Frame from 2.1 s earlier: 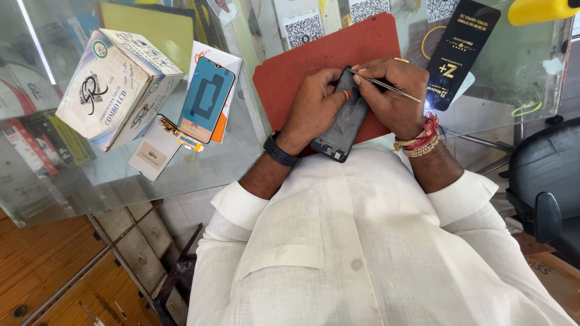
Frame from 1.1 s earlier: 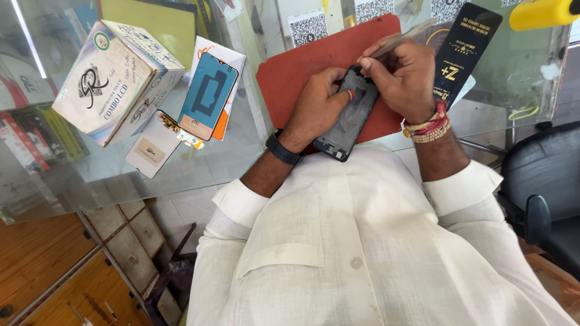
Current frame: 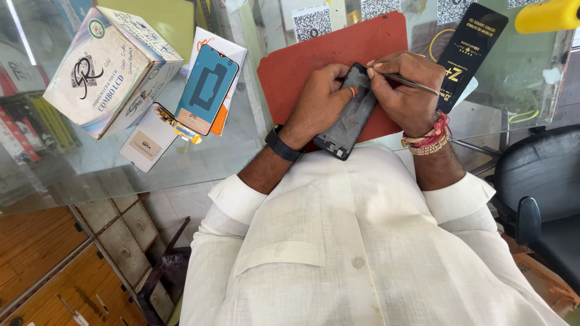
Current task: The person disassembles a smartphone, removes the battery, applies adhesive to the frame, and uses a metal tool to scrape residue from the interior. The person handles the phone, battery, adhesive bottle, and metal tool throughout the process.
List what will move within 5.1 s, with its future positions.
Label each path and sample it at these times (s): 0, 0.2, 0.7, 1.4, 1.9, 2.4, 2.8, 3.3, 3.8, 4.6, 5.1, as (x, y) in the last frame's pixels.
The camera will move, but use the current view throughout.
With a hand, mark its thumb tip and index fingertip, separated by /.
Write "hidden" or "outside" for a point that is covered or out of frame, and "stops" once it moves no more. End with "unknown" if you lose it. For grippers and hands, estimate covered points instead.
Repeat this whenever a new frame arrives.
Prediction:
thin metal scraping tool: (405, 81) (401, 90) (393, 92) (397, 81) (393, 91) (399, 90) (407, 66) (393, 64) (390, 59) (380, 48) (386, 36)
right hand: (371, 68)/(379, 70) (372, 72)/(378, 75) (366, 74)/(373, 77) (362, 72)/(368, 71) (357, 78)/(364, 77) (363, 79)/(370, 79) (372, 65)/(377, 63) (360, 66)/(366, 66) (360, 63)/(365, 63) (353, 60)/(363, 62) (353, 56)/(363, 56)

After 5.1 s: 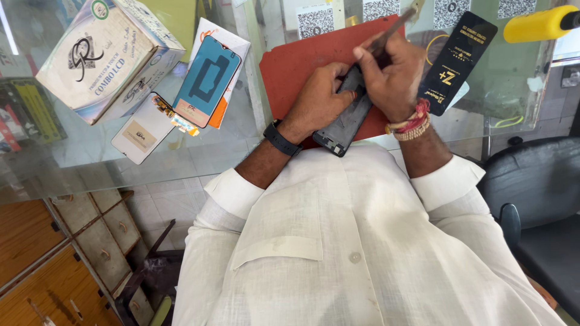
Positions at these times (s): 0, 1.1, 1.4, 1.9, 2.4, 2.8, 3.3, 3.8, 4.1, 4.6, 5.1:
black smartphone frame: (347, 110) (344, 120) (344, 122) (345, 121) (344, 121) (339, 127) (348, 108) (344, 67) (328, 58) (333, 63) (336, 68)
thin metal scraping tool: (386, 34) (398, 74) (397, 75) (392, 71) (408, 65) (392, 83) (425, 80) (424, 77) (404, 85) (375, 98) (427, 96)
left hand: (353, 93)/(354, 74) (352, 105)/(364, 87) (353, 109)/(363, 93) (355, 111)/(363, 96) (354, 110)/(364, 93) (354, 114)/(364, 99) (318, 73)/(358, 75) (272, 107)/(309, 34) (339, 74)/(333, 63) (339, 69)/(329, 42) (340, 74)/(324, 34)
right hand: (354, 52)/(363, 53) (369, 79)/(369, 74) (368, 85)/(371, 79) (363, 77)/(376, 76) (375, 68)/(382, 65) (365, 91)/(375, 83) (385, 78)/(393, 69) (389, 61)/(395, 57) (374, 67)/(380, 67) (380, 64)/(397, 80) (406, 96)/(408, 90)

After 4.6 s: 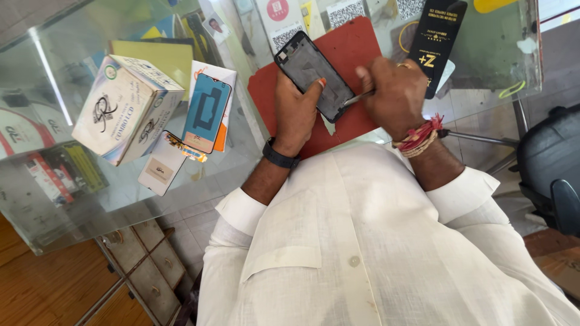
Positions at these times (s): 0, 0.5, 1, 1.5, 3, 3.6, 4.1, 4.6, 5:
black smartphone frame: (314, 76) (318, 79) (322, 78) (319, 80) (322, 85) stops
thin metal scraping tool: (357, 99) (404, 88) (386, 124) (381, 126) (375, 122) (378, 128) (372, 124) (382, 125) (390, 129)
left hand: (321, 80)/(307, 59) (323, 84)/(302, 53) (319, 83)/(292, 41) (321, 85)/(283, 40) (324, 89)/(296, 48) stops
right hand: (354, 68)/(373, 79) (384, 91)/(386, 86) (370, 113)/(379, 113) (367, 115)/(374, 116) (361, 110)/(367, 111) (363, 115)/(368, 114) (355, 108)/(360, 108) (365, 109)/(370, 110) (369, 116)/(376, 116)

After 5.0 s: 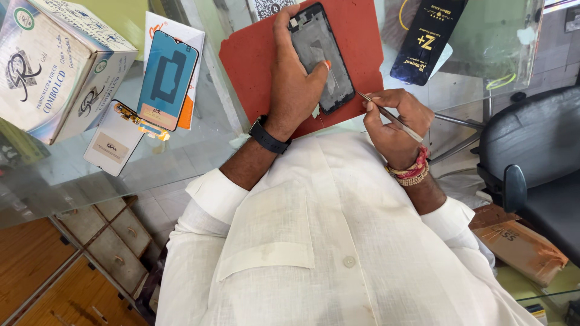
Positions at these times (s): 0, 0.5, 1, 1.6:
thin metal scraping tool: (391, 117) (385, 107) (393, 110) (393, 101)
right hand: (369, 100)/(377, 101) (364, 93)/(371, 92) (368, 92)/(371, 94) (369, 87)/(374, 89)

